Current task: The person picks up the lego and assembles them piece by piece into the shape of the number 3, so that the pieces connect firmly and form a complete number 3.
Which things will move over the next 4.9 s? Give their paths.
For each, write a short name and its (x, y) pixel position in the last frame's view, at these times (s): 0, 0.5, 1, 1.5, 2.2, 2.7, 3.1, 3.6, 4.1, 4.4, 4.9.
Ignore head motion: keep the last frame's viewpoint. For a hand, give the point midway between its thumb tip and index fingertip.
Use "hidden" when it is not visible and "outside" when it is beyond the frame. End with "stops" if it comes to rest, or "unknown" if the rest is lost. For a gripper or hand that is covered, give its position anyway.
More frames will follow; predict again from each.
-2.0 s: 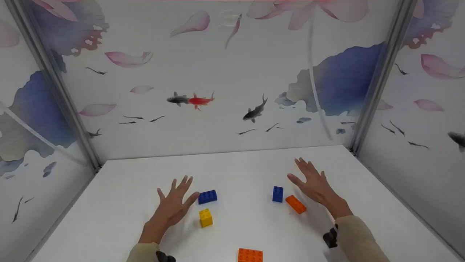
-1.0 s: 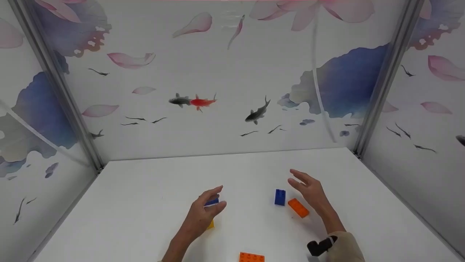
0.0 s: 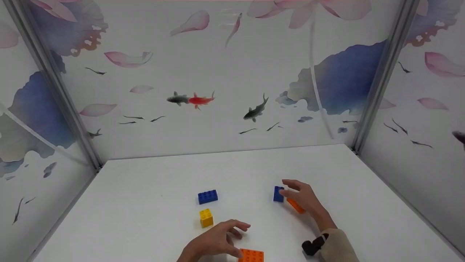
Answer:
flat orange lego plate: (251, 256) (253, 256) (251, 251) (248, 242) (248, 238) stops
small blue lego brick: (278, 194) (278, 194) (277, 193) (273, 191) (264, 191) (257, 206) (255, 219) (255, 227) (254, 230) stops
left hand: (250, 239) (250, 251) (248, 247) (247, 240) (247, 237) stops
right hand: (284, 187) (282, 191) (281, 190) (276, 188) (267, 188) (260, 202) (259, 215) (258, 223) (257, 227) stops

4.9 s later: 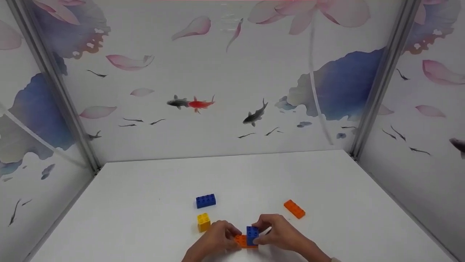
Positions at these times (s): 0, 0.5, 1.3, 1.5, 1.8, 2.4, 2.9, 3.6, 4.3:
left hand: (244, 241) (244, 241) (245, 242) (244, 241) (244, 241) (244, 242) (244, 241) (243, 230) (222, 194)

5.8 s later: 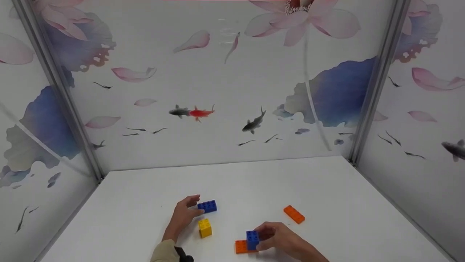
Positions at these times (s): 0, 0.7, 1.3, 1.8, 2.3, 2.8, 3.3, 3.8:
long blue lego brick: (207, 207) (206, 207) (207, 196) (224, 200) (235, 210) (245, 225) (246, 229) (246, 230)
left hand: (206, 202) (206, 203) (205, 193) (222, 199) (234, 210) (243, 222) (245, 227) (247, 229)

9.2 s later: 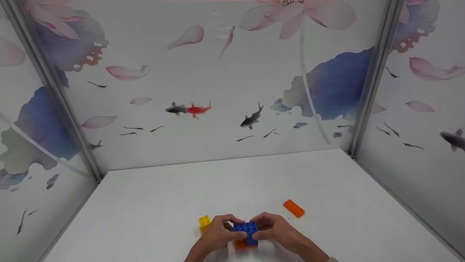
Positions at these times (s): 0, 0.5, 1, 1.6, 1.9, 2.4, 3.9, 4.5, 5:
yellow lego brick: (204, 223) (204, 223) (204, 223) (204, 223) (205, 225) (205, 224) (227, 213) (236, 212) (244, 215)
left hand: (249, 227) (245, 221) (223, 208) (208, 211) (208, 216) (209, 219) (229, 209) (238, 208) (246, 210)

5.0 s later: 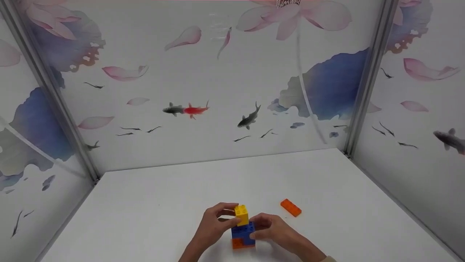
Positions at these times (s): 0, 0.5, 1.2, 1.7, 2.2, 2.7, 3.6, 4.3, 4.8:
yellow lego brick: (241, 215) (246, 218) (248, 220) stops
left hand: (243, 210) (248, 213) (250, 214) (250, 215) (250, 216) stops

